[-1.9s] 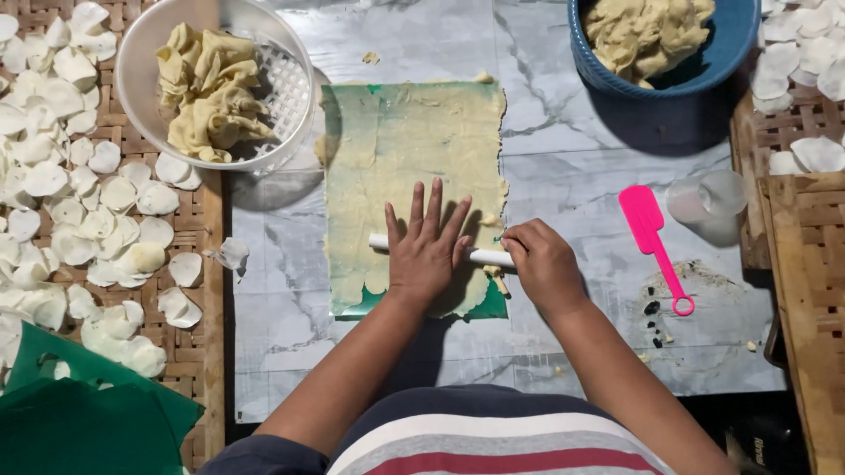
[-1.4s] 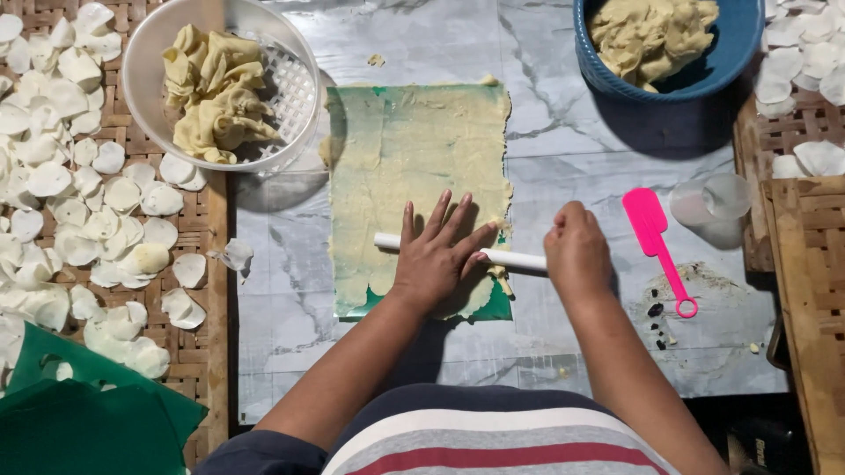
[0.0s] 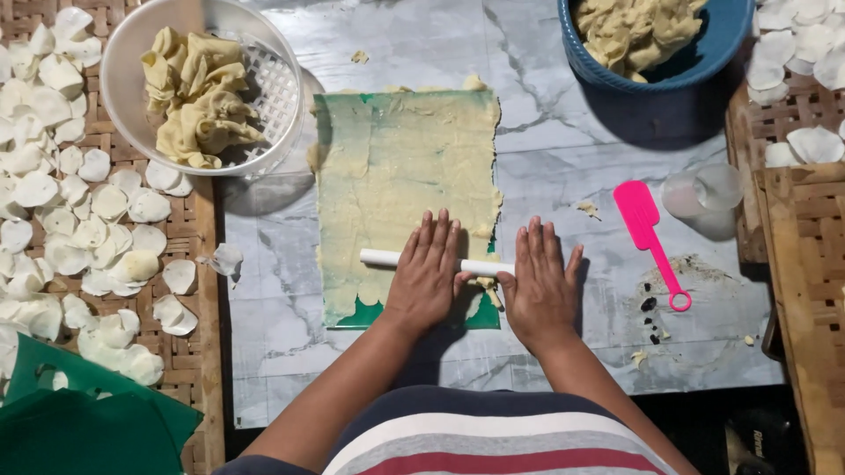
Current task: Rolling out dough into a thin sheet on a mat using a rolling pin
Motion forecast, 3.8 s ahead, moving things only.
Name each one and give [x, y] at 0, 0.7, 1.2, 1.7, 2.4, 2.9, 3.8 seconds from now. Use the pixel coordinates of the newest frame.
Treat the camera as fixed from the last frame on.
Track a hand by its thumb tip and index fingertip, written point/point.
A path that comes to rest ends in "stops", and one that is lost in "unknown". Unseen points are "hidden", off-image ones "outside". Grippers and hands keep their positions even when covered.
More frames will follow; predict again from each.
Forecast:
white rolling pin: [449, 265] [451, 261] [458, 213] [453, 229] [452, 250] [451, 267] [447, 285]
left hand: [473, 271]/[458, 223] [477, 254]/[464, 204] [456, 181]/[445, 145] [449, 216]/[439, 172] [433, 222]/[410, 176] [431, 237]/[409, 195] [436, 224]/[399, 186]
right hand: [498, 269]/[521, 229] [495, 263]/[518, 231] [503, 223]/[520, 222] [513, 229]/[521, 189] [506, 232]/[518, 194] [507, 253]/[512, 212] [513, 237]/[524, 200]

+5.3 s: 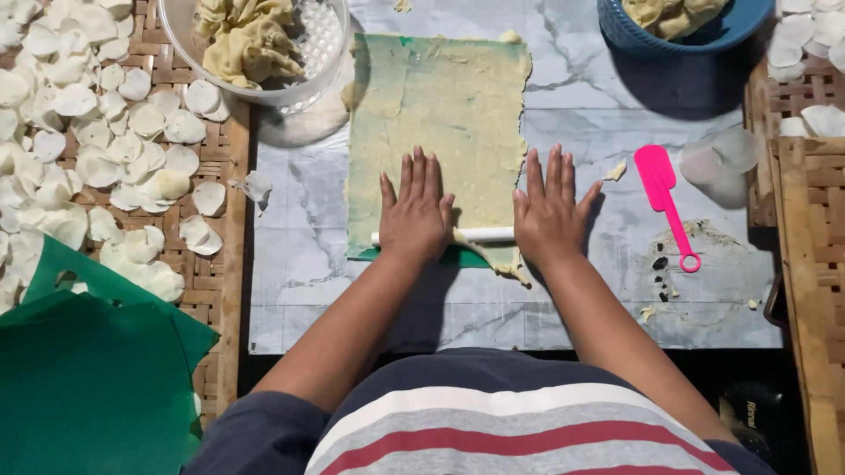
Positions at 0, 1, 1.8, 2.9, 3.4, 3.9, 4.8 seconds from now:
white rolling pin: [462, 235] [508, 231] [532, 210] [518, 177] [542, 159] [559, 194] [563, 187]
left hand: [453, 194]/[433, 158] [453, 204]/[453, 169] [463, 216]/[475, 194] [333, 108]/[330, 101] [436, 230]/[434, 221] [470, 201]/[483, 179] [490, 235]/[487, 221]
right hand: [515, 191]/[532, 154] [548, 252]/[556, 216] [528, 226]/[530, 193] [509, 188]/[514, 166] [535, 168]/[544, 156] [554, 203]/[550, 186] [572, 239]/[565, 232]

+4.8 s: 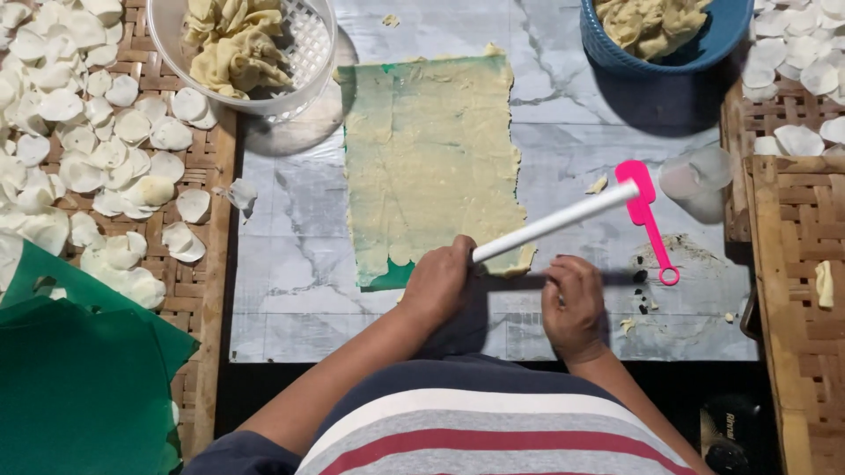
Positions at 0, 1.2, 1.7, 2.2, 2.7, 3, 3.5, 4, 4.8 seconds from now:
white rolling pin: [544, 226] [407, 169] [427, 231] [415, 250] [413, 254] [422, 265] [421, 233] [414, 240] [421, 256]
small dough strip: [518, 267] [418, 250] [419, 239] [419, 239] [419, 239] [419, 239] hidden hidden hidden
left hand: [471, 269]/[469, 255] [360, 225]/[353, 202] [353, 249]/[361, 230] [373, 256]/[377, 226] [382, 251]/[368, 213] [385, 260]/[379, 226] [385, 197]/[377, 158] [381, 202]/[362, 158] [371, 194]/[343, 159]
right hand: [551, 278]/[544, 271] [418, 255]/[423, 248] [452, 224]/[462, 207] [444, 238]/[440, 194] [432, 247]/[450, 201] [451, 273]/[453, 255] [439, 234]/[449, 226] [442, 225]/[452, 184] [453, 211]/[457, 175]

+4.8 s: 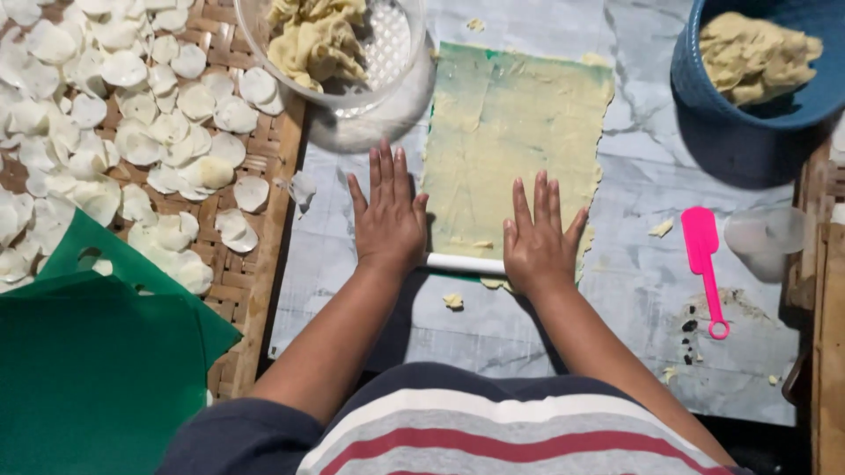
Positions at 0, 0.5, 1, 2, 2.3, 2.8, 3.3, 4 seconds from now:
white rolling pin: [467, 264] [465, 257] [472, 295] [483, 244] [485, 239] [480, 258] [473, 307] [492, 246]
left hand: [424, 193]/[399, 152] [422, 205]/[397, 164] [427, 283]/[404, 239] [435, 203]/[424, 155] [441, 151]/[400, 111] [424, 191]/[403, 149] [424, 285]/[403, 245] [457, 188]/[439, 145]
right hand: [507, 221]/[515, 182] [504, 231]/[507, 194] [517, 307]/[512, 288] [540, 223]/[543, 183] [542, 182]/[558, 148] [529, 217]/[536, 180] [505, 319]/[519, 285] [538, 204]/[554, 176]

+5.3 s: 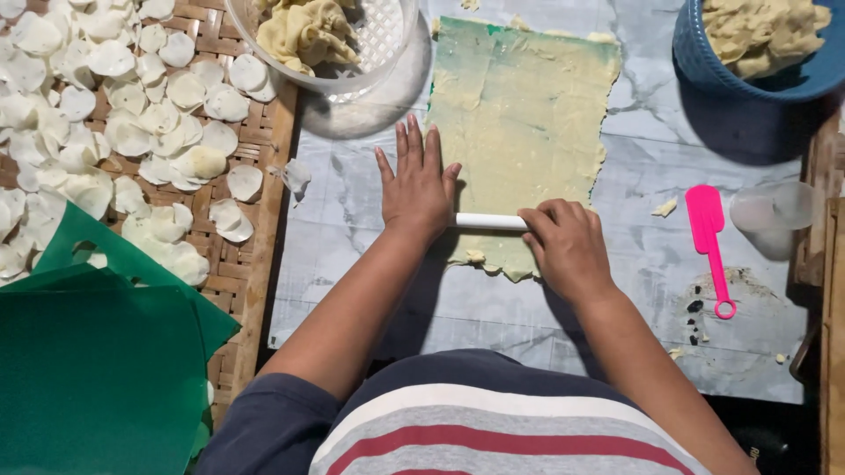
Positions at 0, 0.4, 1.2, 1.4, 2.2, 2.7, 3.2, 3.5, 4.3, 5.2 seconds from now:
white rolling pin: [486, 222] [485, 224] [475, 261] [484, 276] [494, 303] [482, 267] [481, 213] [484, 267] [492, 278] [485, 274]
small dough lump: hidden hidden hidden hidden hidden [538, 32] [538, 32] [538, 32] [511, 36] [476, 65]
left hand: [460, 164]/[433, 130] [449, 155]/[438, 127] [448, 196]/[429, 153] [450, 226]/[429, 181] [465, 285]/[462, 246] [454, 272]/[463, 249] [472, 158]/[465, 112] [475, 214]/[462, 171] [503, 159]/[492, 113] [456, 130]/[471, 97]
right hand: [525, 237]/[524, 217] [537, 242]/[535, 225] [494, 264]/[517, 216] [489, 300]/[517, 245] [530, 296]/[521, 275] [533, 283]/[522, 257] [513, 169]/[536, 130] [511, 232]/[529, 192] [510, 60]/[514, 54] [504, 289]/[506, 272]

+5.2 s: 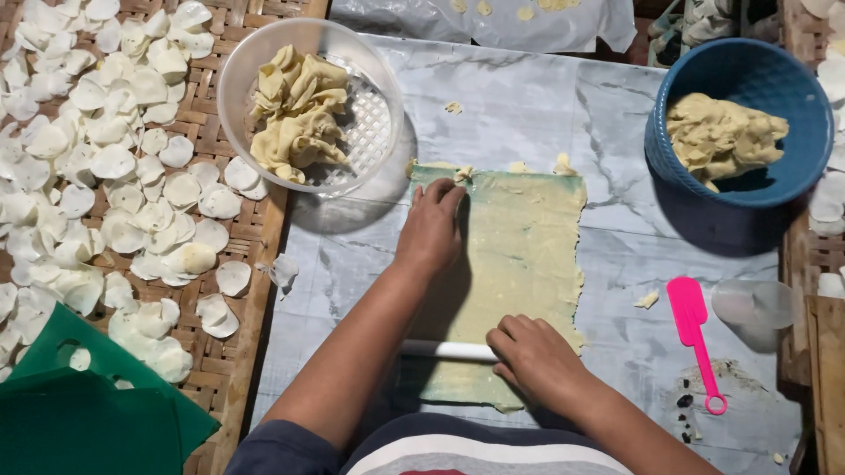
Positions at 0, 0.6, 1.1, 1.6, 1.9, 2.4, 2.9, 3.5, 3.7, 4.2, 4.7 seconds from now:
white rolling pin: [478, 352] [502, 189] [502, 197] [499, 180] [486, 187] [489, 183] [479, 186] [482, 190] [480, 178] [482, 184] [481, 163]
small dough lump: [564, 164] [564, 164] [564, 164] [564, 164] [546, 151] [548, 141] [489, 168] [475, 178] hidden hidden hidden
left hand: [449, 217]/[462, 189] [451, 164]/[439, 137] [445, 179]/[428, 142] [465, 142]/[453, 98] [455, 194]/[461, 153] [457, 157]/[445, 152] [458, 183]/[460, 175] [451, 191]/[451, 181] [450, 168]/[443, 134] [461, 180]/[441, 138] [468, 213]/[467, 178]
right hand: [497, 366]/[498, 351] [499, 200]/[501, 167] [484, 206]/[509, 162] [564, 134]/[567, 117] [542, 160]/[545, 148] [544, 139]/[554, 135] [492, 166]/[490, 152] [501, 172]/[507, 141] [498, 155]/[505, 112] [491, 169]/[505, 125] [503, 181]/[515, 157]

